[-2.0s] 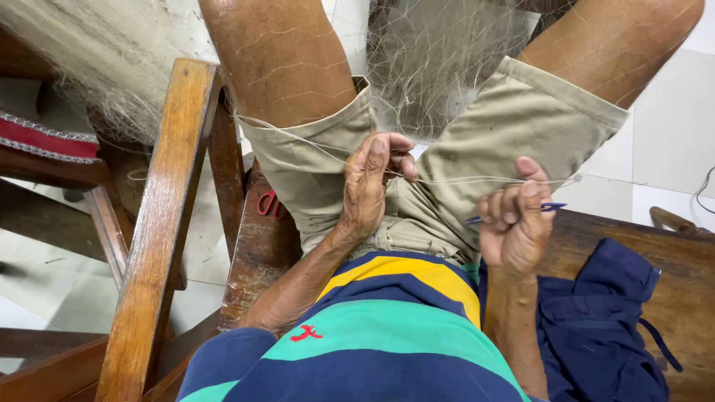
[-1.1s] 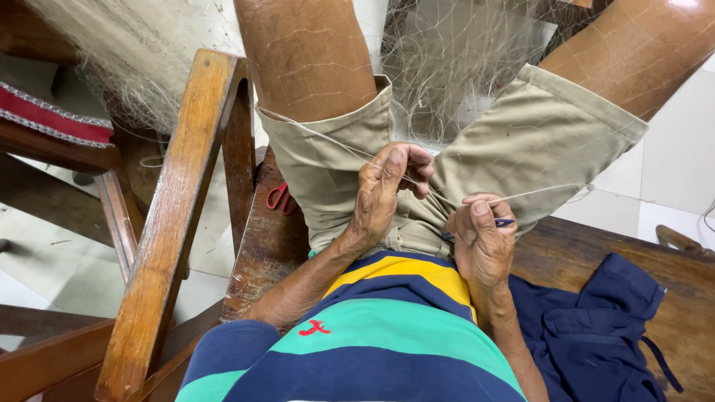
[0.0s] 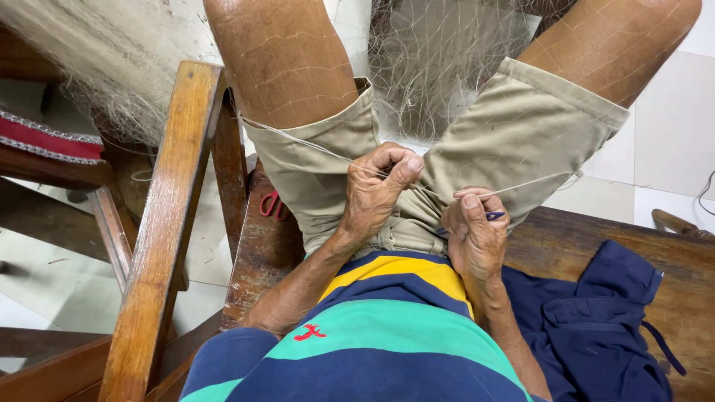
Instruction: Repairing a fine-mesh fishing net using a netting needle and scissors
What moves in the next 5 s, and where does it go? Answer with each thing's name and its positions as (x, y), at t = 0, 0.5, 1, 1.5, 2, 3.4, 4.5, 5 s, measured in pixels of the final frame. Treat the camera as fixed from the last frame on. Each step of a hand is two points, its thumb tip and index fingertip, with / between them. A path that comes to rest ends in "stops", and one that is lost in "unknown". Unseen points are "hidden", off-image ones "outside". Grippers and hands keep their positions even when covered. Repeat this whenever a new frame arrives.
blue netting needle: (471, 223) (479, 203) (478, 172) (476, 181) (482, 178) (469, 191) (630, 227) (701, 195)
fine-mesh fishing net: (429, 78) (429, 78) (424, 77) (426, 77) (425, 77) (430, 74) (420, 57) (424, 56)
left hand: (423, 156)/(421, 166) (415, 158)/(414, 166) (423, 162)/(421, 170) (418, 158)/(415, 168) (416, 156)/(417, 165) (404, 152)/(408, 163) (172, 58)/(208, 48) unknown
right hand: (467, 195)/(455, 195) (493, 178)/(478, 158) (461, 148)/(460, 155) (470, 151)/(467, 160) (482, 151)/(465, 144) (438, 177)/(443, 173) (625, 197)/(597, 192) unknown

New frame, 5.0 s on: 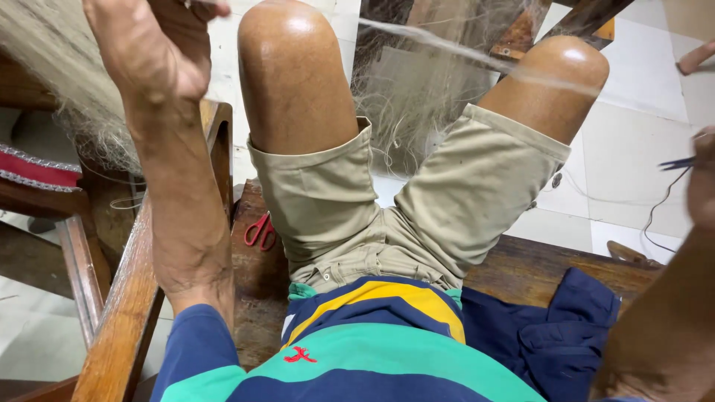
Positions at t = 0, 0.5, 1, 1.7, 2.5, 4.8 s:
blue netting needle: (640, 218) (678, 200) (563, 219) (541, 229) (565, 245) hidden

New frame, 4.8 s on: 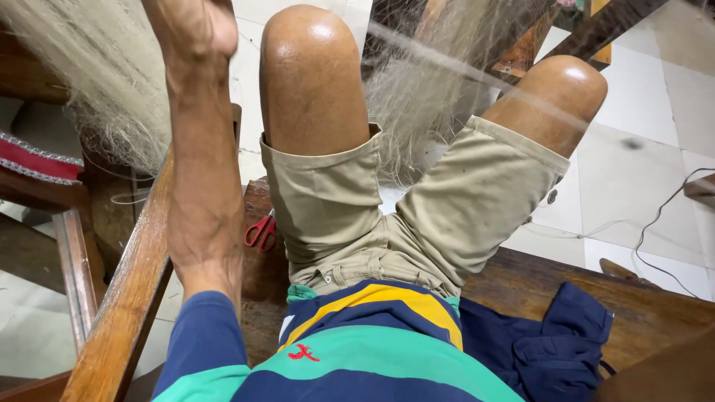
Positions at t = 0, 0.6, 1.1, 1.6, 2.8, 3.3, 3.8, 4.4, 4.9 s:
blue netting needle: hidden hidden (672, 246) (621, 262) (586, 251) (544, 248) (541, 240) (529, 238) (517, 252)
fine-mesh fishing net: hidden hidden (418, 106) (415, 115) (413, 129) (410, 124) (412, 125) (417, 124) (410, 124)

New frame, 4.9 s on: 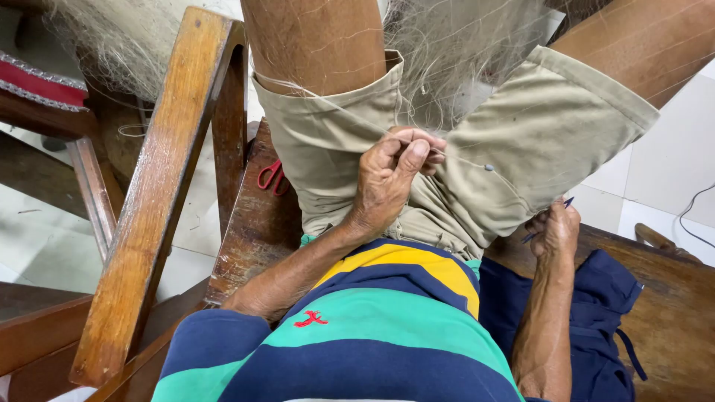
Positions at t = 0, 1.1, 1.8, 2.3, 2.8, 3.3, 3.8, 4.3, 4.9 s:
blue netting needle: (549, 220) (468, 192) (471, 198) (472, 198) (457, 193) (454, 190) (467, 199) (462, 199) (471, 193)
red-handled scissors: (275, 175) (275, 175) (275, 175) (275, 175) (275, 175) (275, 175) (275, 175) (284, 174) (278, 161)
fine-mesh fishing net: (447, 65) (447, 65) (448, 62) (450, 61) (448, 61) (448, 62) (460, 65) (461, 66) (467, 72)
left hand: (425, 141)/(436, 142) (444, 170)/(437, 149) (433, 158)/(427, 148) (401, 143)/(408, 142) (401, 145)/(411, 141) (399, 146)/(410, 144) (308, 170)/(311, 169) (288, 178)/(283, 163) (279, 173)/(266, 153)
right hand: (556, 184)/(547, 203) (448, 187)/(451, 165) (455, 173)/(455, 174) (460, 173)/(457, 175) (449, 170)/(448, 167) (439, 167)/(440, 165) (454, 173)/(458, 173) (447, 175)/(449, 175) (455, 169)/(454, 168)

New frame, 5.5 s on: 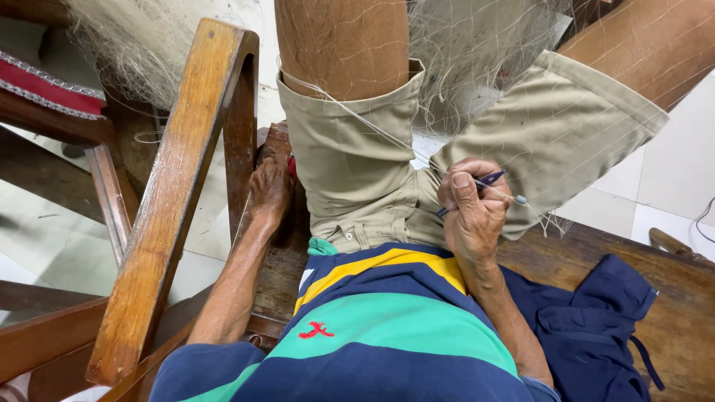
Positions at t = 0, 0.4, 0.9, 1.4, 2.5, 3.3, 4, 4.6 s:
red-handled scissors: (292, 163) (287, 150) (275, 133) (257, 104) (398, 195) (396, 192) (394, 191) (376, 203)
left hand: (289, 177)/(283, 169) (289, 166)/(291, 151) (315, 162)/(316, 136) (280, 123)/(271, 101) (361, 219)/(361, 183) (363, 213)/(359, 186) (366, 205)/(355, 188) (346, 227)/(363, 188)

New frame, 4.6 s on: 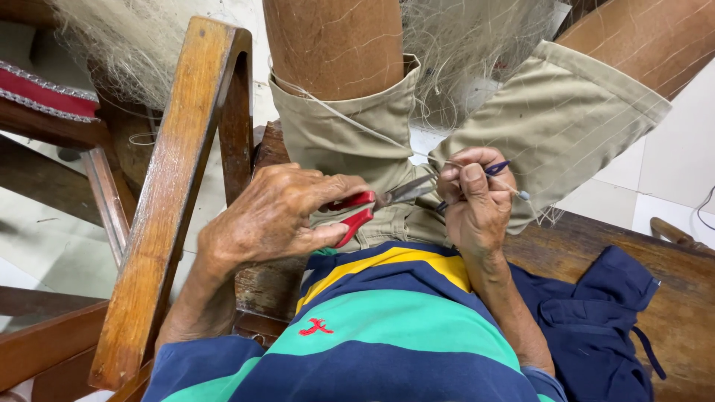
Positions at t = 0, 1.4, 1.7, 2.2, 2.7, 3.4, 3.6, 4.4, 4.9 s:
red-handled scissors: (378, 201) (293, 162) (296, 172) (303, 181) (303, 179) (304, 194) stops
fine-mesh fishing net: (464, 65) (479, 62) (479, 63) (476, 61) stops
left hand: (347, 226)/(364, 185) (293, 181)/(284, 175) (296, 183)/(285, 175) (294, 180)/(293, 180) (294, 179)/(295, 182) (313, 177)/(314, 173) (397, 175)/(399, 147) (386, 138)/(403, 157) (382, 143)/(398, 158)

